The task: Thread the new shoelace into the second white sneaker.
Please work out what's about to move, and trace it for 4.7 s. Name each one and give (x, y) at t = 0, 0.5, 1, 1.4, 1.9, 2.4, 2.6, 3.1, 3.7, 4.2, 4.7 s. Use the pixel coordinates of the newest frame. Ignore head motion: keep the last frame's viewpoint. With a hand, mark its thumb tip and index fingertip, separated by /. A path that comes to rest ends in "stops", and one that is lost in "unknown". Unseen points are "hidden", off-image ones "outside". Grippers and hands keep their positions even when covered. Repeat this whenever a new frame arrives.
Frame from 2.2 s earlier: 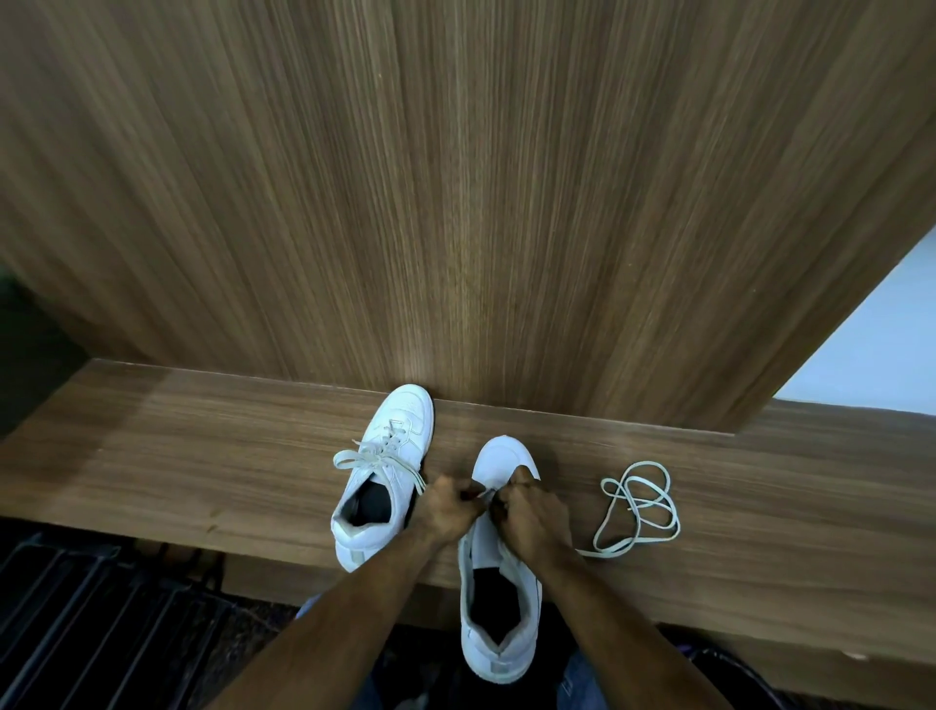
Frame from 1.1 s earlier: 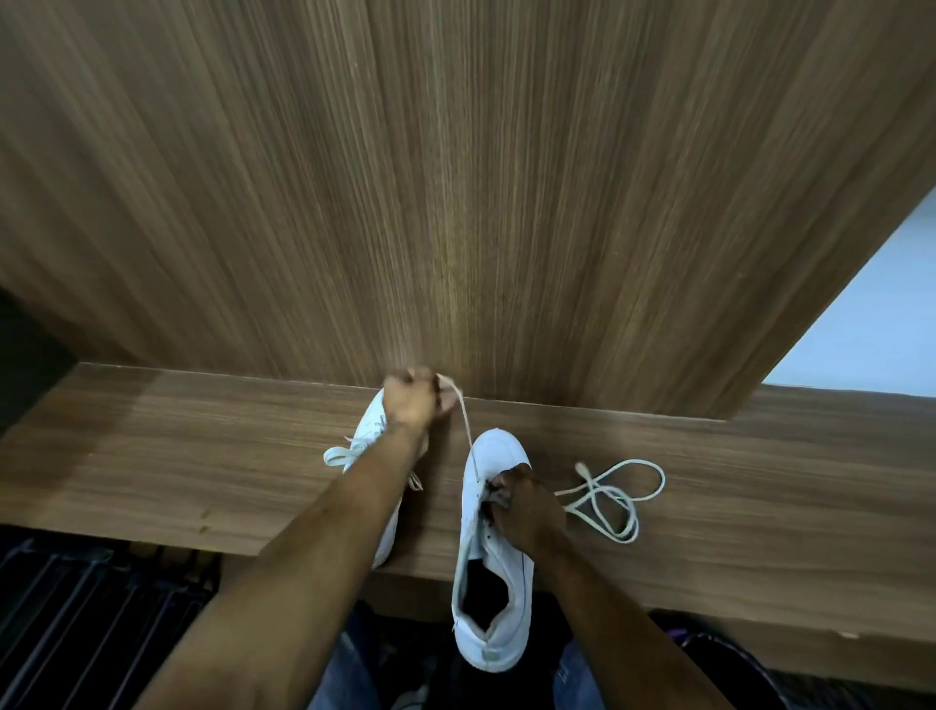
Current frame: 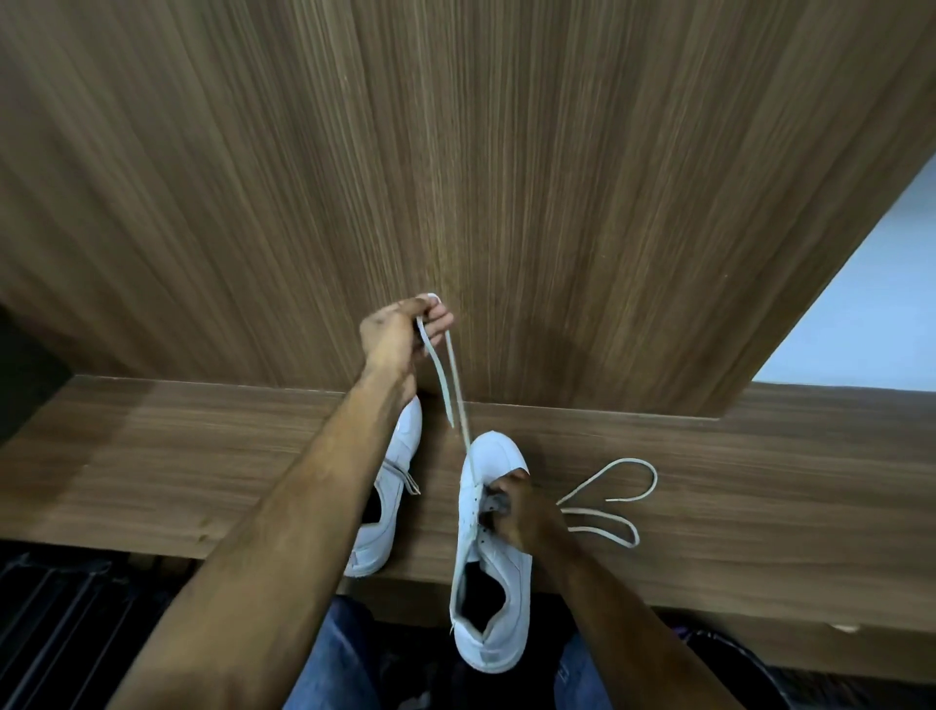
white shoelace: (465, 425) (592, 507) (468, 420) (462, 433) (468, 418) (513, 362) (522, 369) (540, 368) (546, 373) (492, 428) (487, 433)
left hand: (432, 305)/(443, 303) (464, 482)/(464, 477) (453, 339)/(460, 354) (428, 360)/(434, 373) (464, 313)/(471, 328) (516, 266)/(531, 271) (492, 311)/(503, 305) (500, 347)/(507, 330) (509, 396)/(524, 411) (491, 484)/(474, 513) (500, 491)/(498, 502)
right hand: (493, 513)/(490, 489) (485, 517)/(487, 484) (493, 513)/(491, 496) (506, 512)/(524, 509) (552, 385)/(547, 399) (534, 269)/(524, 289) (560, 255)/(550, 272) (589, 195)/(577, 206) (586, 262)/(579, 259) (523, 486)/(515, 455) (511, 509)/(488, 485)

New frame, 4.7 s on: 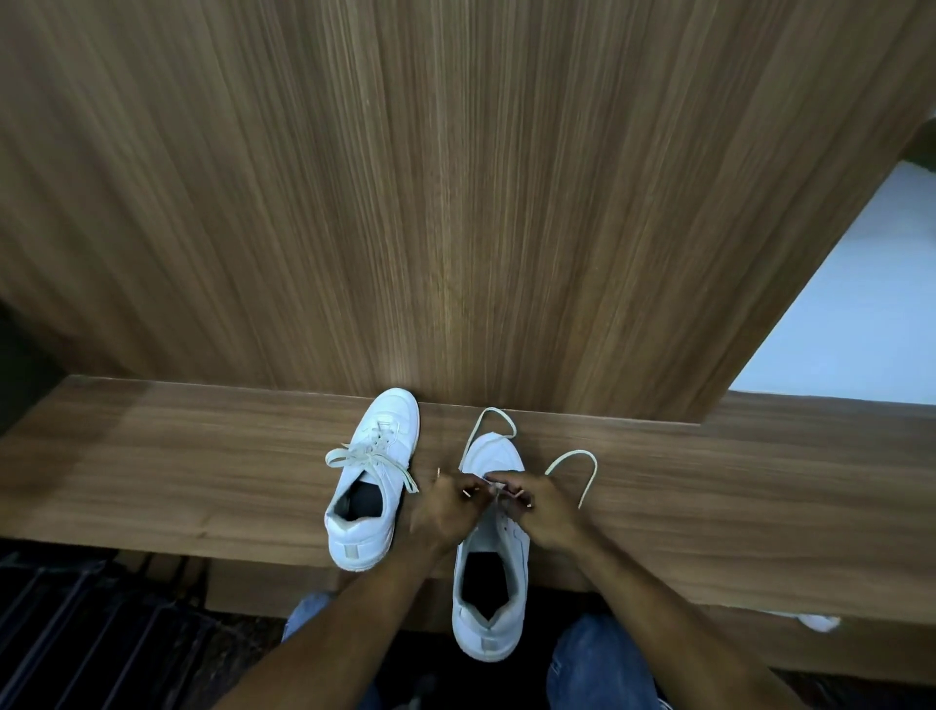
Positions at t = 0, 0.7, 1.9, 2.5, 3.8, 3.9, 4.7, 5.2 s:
white shoelace: (486, 432) (482, 433) (465, 457) (462, 423) (456, 431) (456, 428) (483, 428) (532, 432)
left hand: (498, 486)/(496, 498) (456, 503)/(467, 502) (461, 473)/(463, 472) (411, 319)/(416, 318) (517, 457)/(506, 471) (526, 436)/(520, 460) (544, 450)/(559, 445) (477, 443)/(475, 464)
right hand: (508, 505)/(486, 482) (493, 494)/(488, 499) (482, 511)/(503, 509) (478, 541)/(497, 509) (486, 547)/(501, 511) (492, 527)/(510, 500) (550, 408)/(552, 431) (625, 390)/(615, 400)

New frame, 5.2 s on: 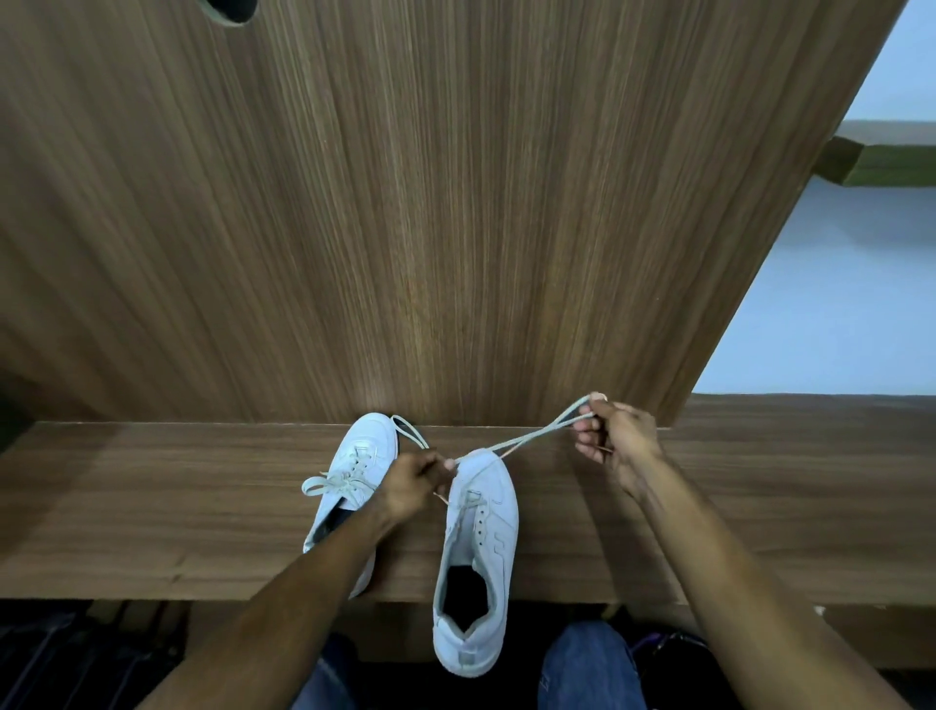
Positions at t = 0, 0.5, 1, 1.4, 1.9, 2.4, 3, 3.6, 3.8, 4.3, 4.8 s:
white shoelace: (505, 445) (479, 451) (432, 447) (438, 467) (439, 474) (439, 472) (438, 469) (489, 487) (472, 493) (462, 495) (438, 479)
left hand: (453, 460)/(451, 481) (388, 439)/(384, 445) (408, 385)/(414, 377) (477, 511)/(477, 516) (483, 512)/(488, 512) (476, 509)/(481, 506) (479, 509)/(480, 502) (465, 512)/(457, 509) (459, 509)/(457, 508) (460, 511)/(454, 514) (466, 508)/(458, 515)
right hand: (589, 398)/(580, 408) (608, 450)/(599, 460) (493, 503)/(500, 492) (477, 531)/(486, 516) (498, 526)/(486, 519) (499, 526)/(480, 518) (493, 507)/(485, 512) (584, 446)/(576, 438) (515, 483)/(508, 479) (489, 467)/(488, 463) (458, 480)/(445, 476)

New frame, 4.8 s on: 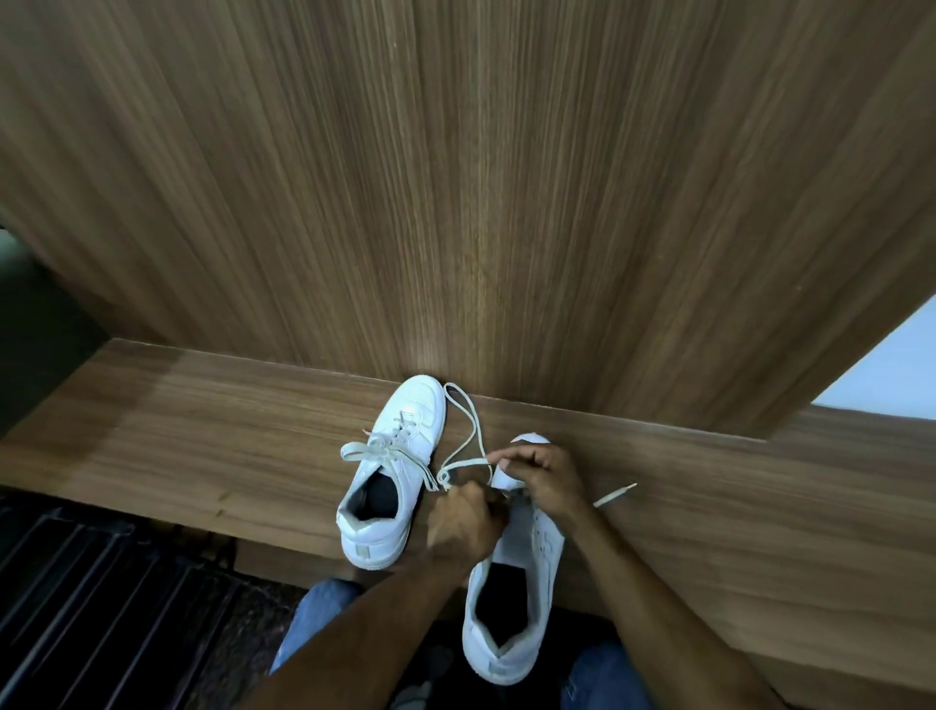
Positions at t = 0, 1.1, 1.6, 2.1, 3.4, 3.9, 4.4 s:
white shoelace: (483, 463) (562, 468) (530, 487) (569, 489) (566, 516) (575, 479) (525, 496)
left hand: (510, 500)/(500, 503) (503, 505)/(505, 500) (500, 505)/(497, 501) (504, 506)/(500, 505) (494, 483)/(494, 470) (564, 485)/(569, 503) (491, 469)/(488, 488)
right hand: (504, 466)/(491, 460) (638, 481)/(640, 453) (533, 491)/(536, 508) (633, 440)/(629, 445) (588, 524)/(581, 524) (599, 438)/(593, 418) (602, 496)/(602, 471)

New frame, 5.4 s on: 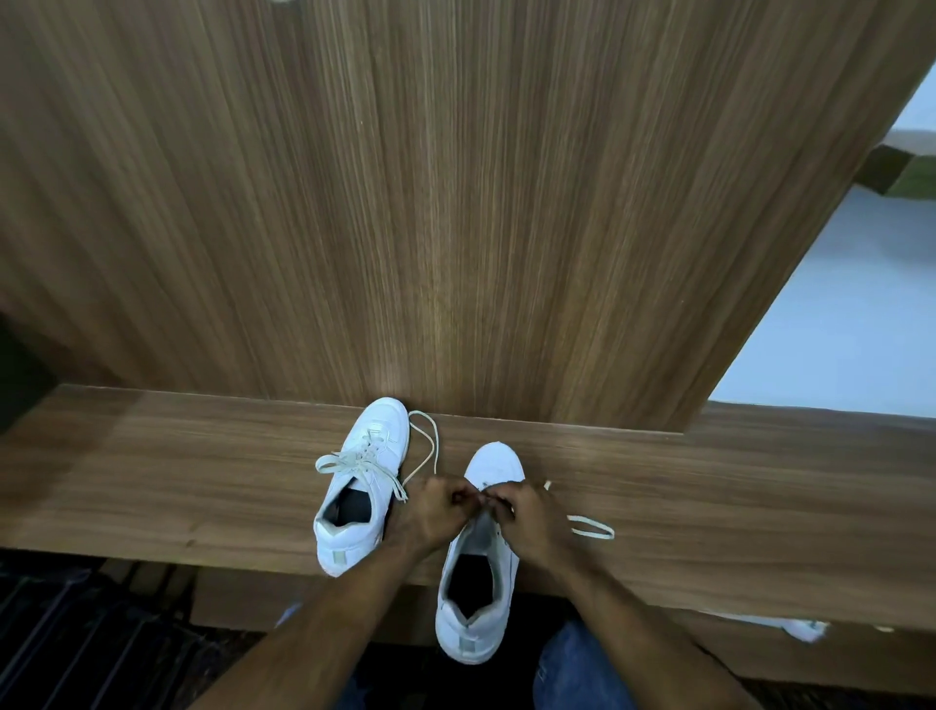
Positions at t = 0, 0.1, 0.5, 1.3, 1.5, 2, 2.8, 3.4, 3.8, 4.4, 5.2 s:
white shoelace: (483, 499) (483, 499) (480, 497) (468, 502) (467, 501) (454, 479) (471, 504) (445, 488) (447, 481) (434, 450) (442, 469)
left hand: (482, 500)/(485, 508) (481, 509)/(477, 503) (453, 513)/(464, 519) (451, 512)/(452, 531) (450, 506)/(462, 518) (423, 446)/(434, 444) (463, 507)/(456, 522) (428, 461)/(441, 441) (435, 457)/(440, 464) (469, 483)/(454, 486) (514, 360)/(500, 384)
right hand: (493, 501)/(480, 499) (500, 498)/(489, 500) (495, 501)/(487, 501) (481, 507)/(481, 507) (480, 501)/(472, 502) (486, 525)/(497, 525) (477, 545)/(491, 528) (482, 543)/(493, 537) (483, 544)/(493, 533) (484, 544)/(493, 533) (490, 408)/(491, 399)

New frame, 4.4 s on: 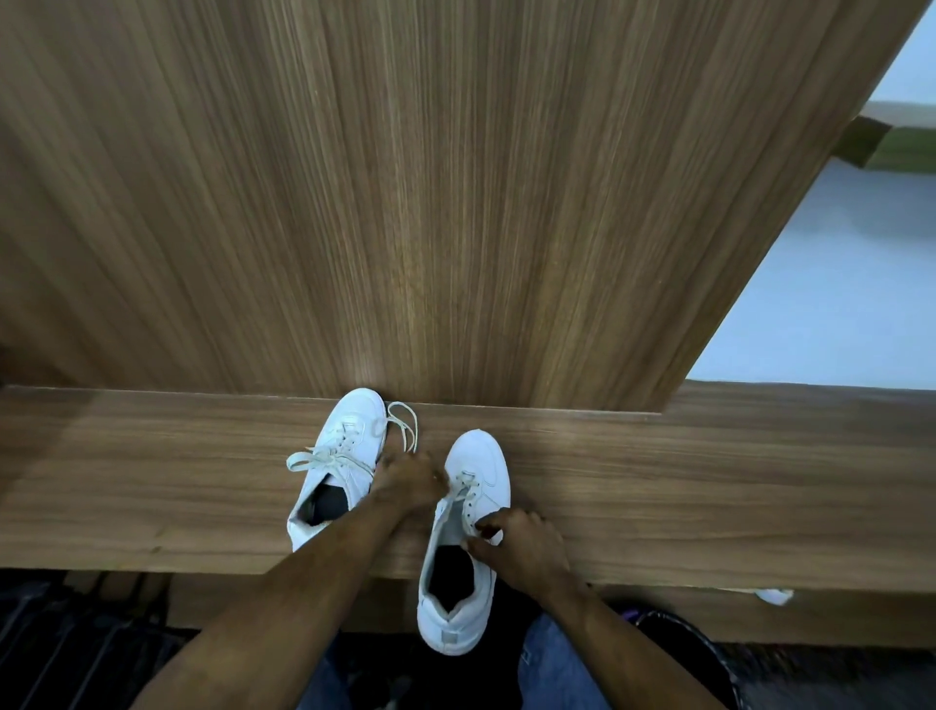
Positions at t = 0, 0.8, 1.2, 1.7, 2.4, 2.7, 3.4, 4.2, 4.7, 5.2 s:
white shoelace: (411, 442) (417, 464) (487, 454) (466, 478) (442, 470) (471, 481) (473, 479) (479, 477) (469, 486) (510, 473)
left hand: (448, 474)/(433, 477) (490, 348)/(475, 373) (423, 394)/(402, 414) (447, 434)/(429, 447) (432, 377)/(425, 379) (452, 492)/(464, 496) (466, 490)/(460, 487) (457, 501)/(441, 479) (452, 498)/(441, 502) (451, 502)/(440, 506)
right hand: (465, 536)/(474, 524) (466, 399)/(467, 390) (562, 442)/(560, 437) (505, 444)/(503, 461) (467, 504)/(480, 474) (462, 523)/(469, 512) (492, 524)/(468, 514) (547, 455)/(534, 447) (488, 510)/(481, 502) (557, 425)/(561, 404)

